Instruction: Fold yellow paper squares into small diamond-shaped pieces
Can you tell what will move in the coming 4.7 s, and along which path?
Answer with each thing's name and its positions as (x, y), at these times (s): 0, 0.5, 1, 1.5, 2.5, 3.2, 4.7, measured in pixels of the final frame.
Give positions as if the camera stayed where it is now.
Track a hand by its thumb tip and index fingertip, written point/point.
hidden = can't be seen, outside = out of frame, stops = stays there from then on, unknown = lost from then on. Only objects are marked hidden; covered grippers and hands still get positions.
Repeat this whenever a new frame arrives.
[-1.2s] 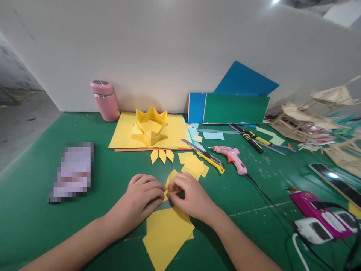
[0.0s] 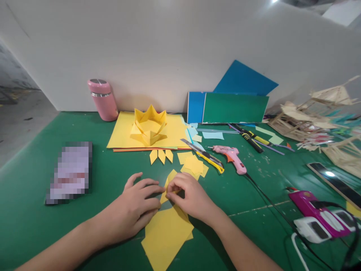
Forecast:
folded yellow paper piece: (169, 186) (168, 186) (168, 187) (169, 188) (168, 187) (167, 189) (170, 193)
stack of large yellow paper squares: (166, 236) (166, 236) (166, 236) (166, 236) (169, 237) (174, 240) (174, 239)
left hand: (154, 204)/(157, 214) (152, 201)/(162, 209) (148, 203)/(158, 215) (149, 200)/(164, 207) (148, 206)/(169, 211) (166, 215)/(178, 210) (162, 216)/(177, 210)
right hand: (168, 193)/(171, 198) (168, 194)/(171, 198) (168, 194)/(172, 198) (168, 195)/(170, 194) (182, 175)/(175, 175) (175, 182)/(170, 174) (172, 181)/(168, 188)

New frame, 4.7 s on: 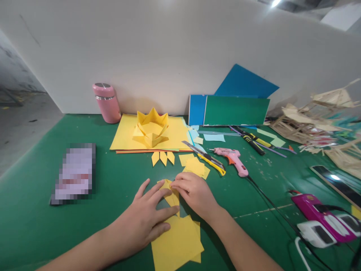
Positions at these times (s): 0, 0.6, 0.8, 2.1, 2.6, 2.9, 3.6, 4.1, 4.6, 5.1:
folded yellow paper piece: (171, 195) (172, 197) (172, 197) (172, 197) (172, 197) (172, 196) (168, 189) (167, 192) (167, 189) (167, 186)
left hand: (164, 218)/(179, 212) (167, 209)/(172, 187) (168, 209)/(172, 185) (165, 208)/(171, 187) (166, 208)/(173, 185) (166, 208)/(172, 186) (160, 198)/(167, 193) (149, 195)/(167, 194) (154, 196)/(164, 198) (150, 200)/(163, 202)
right hand: (173, 183)/(169, 189) (174, 184)/(171, 193) (174, 185)/(170, 192) (174, 187)/(169, 193) (179, 183)/(168, 183) (184, 181)/(172, 187) (169, 199)/(167, 186) (173, 192)/(170, 199) (174, 196)/(170, 202) (170, 193)/(172, 198)

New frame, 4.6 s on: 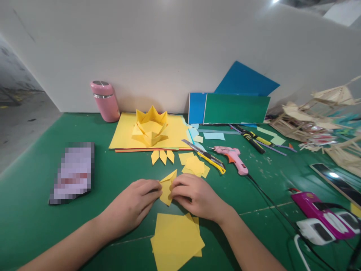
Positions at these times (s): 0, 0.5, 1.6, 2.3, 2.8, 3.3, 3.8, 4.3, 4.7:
left hand: (153, 195)/(164, 197) (149, 199)/(162, 201) (152, 200)/(166, 203) (153, 200)/(167, 205) (152, 201)/(168, 202) (153, 200)/(167, 203) (151, 200)/(162, 203) (149, 198)/(162, 203) (166, 203)/(163, 205)
right hand: (173, 195)/(170, 201) (170, 192)/(172, 197) (170, 191)/(172, 195) (176, 193)/(177, 196) (175, 189)/(178, 195) (176, 187)/(177, 190) (174, 188)/(173, 193) (172, 195)/(168, 200) (168, 196)/(169, 201)

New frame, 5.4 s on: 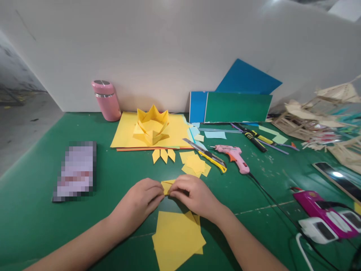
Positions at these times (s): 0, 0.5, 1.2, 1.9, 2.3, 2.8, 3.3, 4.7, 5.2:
left hand: (163, 192)/(165, 198) (162, 190)/(164, 198) (162, 191)/(161, 198) (163, 189)/(164, 200) (160, 189)/(164, 199) stops
right hand: (170, 192)/(169, 198) (172, 192)/(174, 196) (175, 191)/(178, 196) (173, 190)/(180, 195) (174, 190)/(179, 195) (173, 191)/(179, 195) (173, 191)/(178, 195) (169, 190)/(177, 195) (174, 190)/(175, 191)

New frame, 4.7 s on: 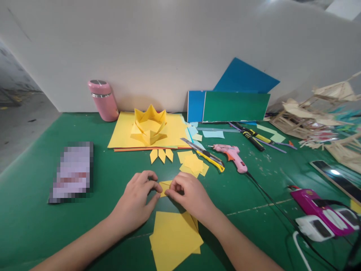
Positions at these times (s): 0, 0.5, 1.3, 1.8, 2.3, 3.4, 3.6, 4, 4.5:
folded yellow paper piece: (165, 187) (165, 188) (169, 190) (170, 192) (169, 194) (169, 192) (170, 192) (170, 200) (175, 195)
left hand: (156, 191)/(159, 194) (155, 191)/(159, 194) (159, 191)/(158, 196) (164, 190)/(157, 194) (162, 192)/(154, 195) (163, 189)/(155, 192) (166, 190)/(158, 192) (164, 189)/(158, 192) (164, 198)/(171, 200)
right hand: (167, 191)/(175, 196) (172, 190)/(173, 191) (172, 194)/(178, 197) (170, 197)/(182, 198) (169, 199)/(181, 199) (169, 197)/(181, 198) (169, 197)/(181, 198) (167, 188)/(170, 193) (171, 183)/(173, 190)

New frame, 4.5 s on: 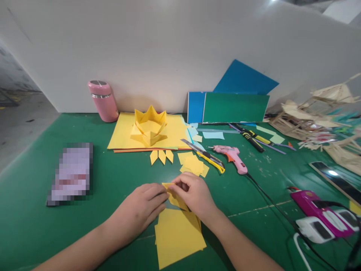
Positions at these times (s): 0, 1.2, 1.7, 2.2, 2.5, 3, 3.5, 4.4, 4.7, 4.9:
right hand: (171, 185)/(173, 192) (170, 189)/(169, 196) (169, 190)/(169, 196) (173, 191)/(168, 195) (175, 190)/(173, 197) (183, 191)/(182, 198) (179, 187)/(178, 194) (180, 191)/(183, 198) (175, 190)/(173, 196) (179, 188)/(177, 195)

